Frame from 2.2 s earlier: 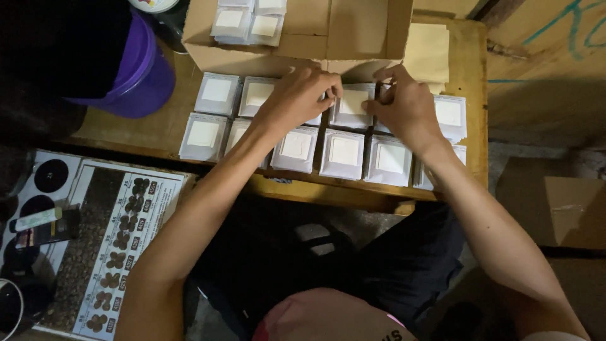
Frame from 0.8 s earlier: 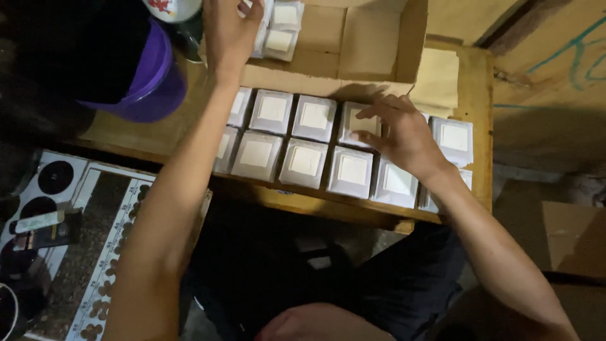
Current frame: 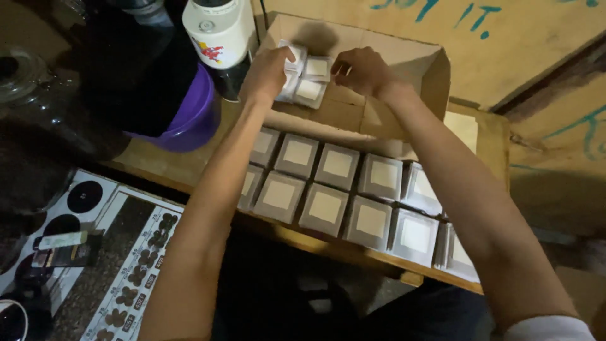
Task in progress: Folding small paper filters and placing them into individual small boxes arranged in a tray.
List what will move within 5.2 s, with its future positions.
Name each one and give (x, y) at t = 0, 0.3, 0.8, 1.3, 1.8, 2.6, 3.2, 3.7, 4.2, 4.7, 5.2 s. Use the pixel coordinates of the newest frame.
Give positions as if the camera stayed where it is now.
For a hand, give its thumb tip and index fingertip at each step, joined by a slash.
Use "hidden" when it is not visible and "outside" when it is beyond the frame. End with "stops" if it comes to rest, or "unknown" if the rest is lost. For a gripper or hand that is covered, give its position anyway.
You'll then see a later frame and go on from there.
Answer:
white paper filter: hidden hidden hidden hidden hidden (303, 80) (305, 71) (302, 72) (302, 75) (299, 70) (298, 65)
left hand: (268, 71)/(293, 62) (280, 76)/(281, 72) (284, 80)/(286, 76) (273, 79)/(286, 78) (277, 72)/(275, 74) (302, 78)/(307, 68) (291, 48)/(298, 51) (289, 52)/(288, 54) (296, 56)/(289, 61) (287, 49)/(287, 52) (291, 46)/(279, 57)
right hand: (337, 78)/(334, 76) (320, 79)/(311, 55) (329, 72)/(326, 70) (330, 68)/(325, 67) (320, 79)/(317, 74) (304, 60)/(295, 77) (306, 76)/(305, 65) (308, 52)/(303, 61) (308, 61)/(302, 62) (307, 61)/(305, 63) (300, 76)/(299, 69)

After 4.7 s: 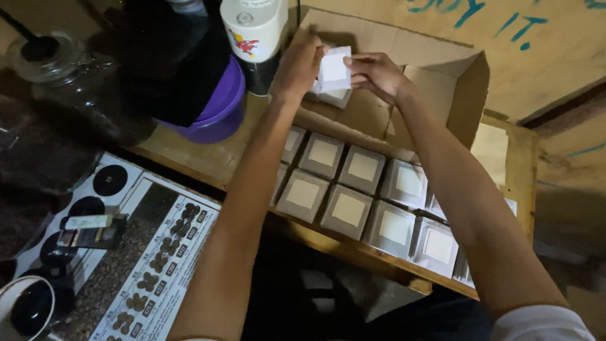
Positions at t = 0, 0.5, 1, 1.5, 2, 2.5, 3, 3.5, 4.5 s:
white paper filter: (334, 69) (336, 65) (351, 87) (352, 88) (347, 88) (347, 84) (345, 77) (347, 68) (351, 88)
left hand: (324, 47)/(322, 51) (333, 45)/(317, 55) (343, 107)/(339, 89) (345, 94)/(337, 96) (336, 80)/(334, 82) (333, 81)/(337, 82) (340, 99)/(335, 74) (334, 81)/(331, 66) (327, 88)/(342, 75)
right hand: (345, 61)/(340, 63) (338, 77)/(337, 69) (352, 108)/(351, 97) (357, 91)/(362, 102) (348, 97)/(358, 108) (358, 83)/(357, 100) (345, 97)/(352, 94) (350, 90)/(349, 89) (347, 104)/(373, 92)

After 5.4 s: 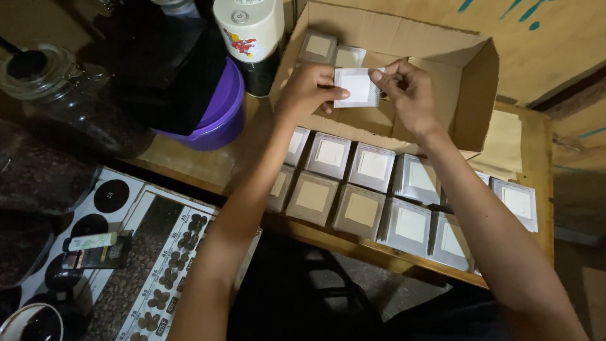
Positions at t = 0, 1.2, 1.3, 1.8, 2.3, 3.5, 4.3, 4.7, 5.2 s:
white paper filter: (356, 87) (343, 85) (348, 81) (339, 56) (281, 119) (270, 154) (272, 155) (288, 150) (288, 150)
left hand: (347, 96)/(347, 82) (345, 73)/(344, 75) (351, 85)/(346, 64) (330, 68)/(333, 63) (276, 130)/(267, 116) (274, 153)/(267, 136) (276, 140)/(267, 133) (305, 82)/(305, 79) (304, 72)/(305, 60)
right hand: (374, 75)/(378, 82) (355, 96)/(361, 103) (360, 92)/(366, 99) (376, 72)/(367, 82) (362, 81)/(363, 89) (290, 171)/(283, 157) (333, 98)/(326, 94) (349, 70)/(354, 73) (322, 82)/(322, 71)

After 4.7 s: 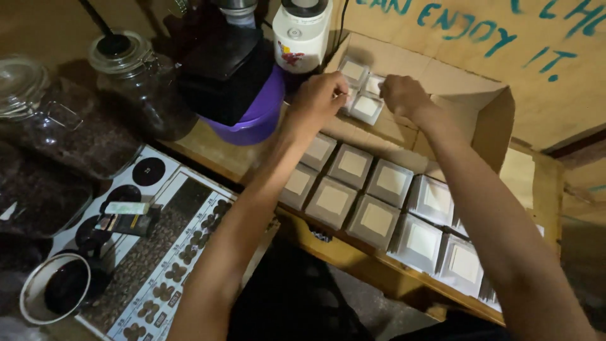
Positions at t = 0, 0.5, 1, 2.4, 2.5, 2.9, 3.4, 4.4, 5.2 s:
white paper filter: hidden hidden hidden (390, 97) (394, 107) (405, 120) (406, 113) (398, 112) (399, 96)
left hand: (346, 95)/(346, 92) (342, 87)/(345, 78) (340, 84)/(341, 77) (378, 68)/(370, 61) (400, 90)/(391, 79) (407, 102)/(404, 99) (400, 96)/(393, 108) (396, 97)/(389, 102) (398, 81)/(391, 88)
right hand: (383, 91)/(386, 95) (355, 99)/(356, 90) (353, 98)/(352, 88) (395, 109)/(395, 91) (400, 117)/(400, 102) (410, 108)/(410, 109) (422, 96)/(417, 100) (410, 104)/(404, 111) (397, 125)/(395, 122)

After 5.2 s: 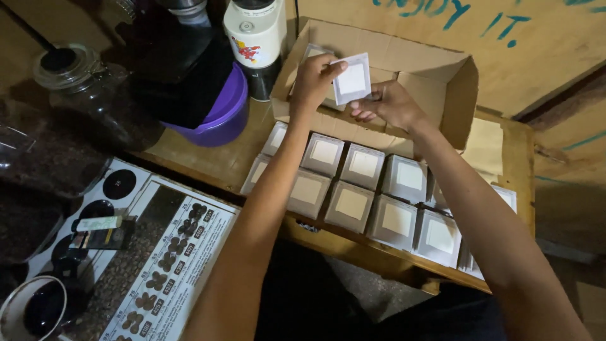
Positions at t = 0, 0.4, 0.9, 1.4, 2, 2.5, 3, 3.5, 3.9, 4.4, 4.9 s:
white paper filter: (351, 79) (361, 82) (362, 80) (357, 81) (366, 93) (369, 91) (366, 86) (361, 87) (361, 90) (364, 88) (372, 80)
left hand: (347, 63)/(344, 71) (357, 87)/(353, 81) (359, 93)/(348, 93) (354, 81)/(353, 75) (356, 94)/(356, 79) (343, 77)/(353, 66) (355, 88)/(349, 67) (352, 82)/(348, 79) (360, 93)/(343, 92) (361, 90)/(350, 95) (361, 90)/(354, 91)
right hand: (353, 108)/(351, 105) (363, 85)/(366, 86) (362, 83)/(364, 76) (358, 102)/(362, 103) (380, 79)/(368, 92) (382, 103)/(374, 85) (378, 88)/(376, 85) (378, 76)/(372, 82) (368, 92)/(366, 91) (369, 97)/(365, 90) (367, 103)/(365, 97)

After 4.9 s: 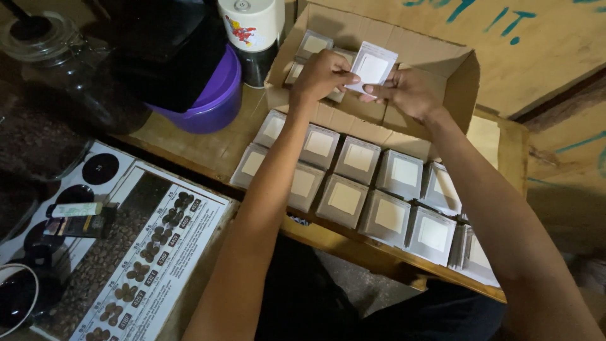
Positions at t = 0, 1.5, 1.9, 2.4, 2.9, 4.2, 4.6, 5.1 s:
white paper filter: (372, 69) (363, 89) (365, 94) (371, 72) (382, 58) (334, 116) (318, 123) (267, 157)
left hand: (360, 79)/(352, 80) (355, 102)/(353, 89) (355, 108)/(350, 97) (356, 101)/(351, 93) (344, 63)/(350, 53) (310, 132)/(310, 124) (296, 126)/(297, 116) (247, 160)/(247, 141)
right hand: (366, 93)/(363, 87) (368, 79)/(369, 85) (362, 89)/(363, 90) (374, 75)/(382, 76) (391, 62)/(393, 61) (339, 122)/(347, 114) (316, 151)/(326, 110) (276, 162)/(276, 156)

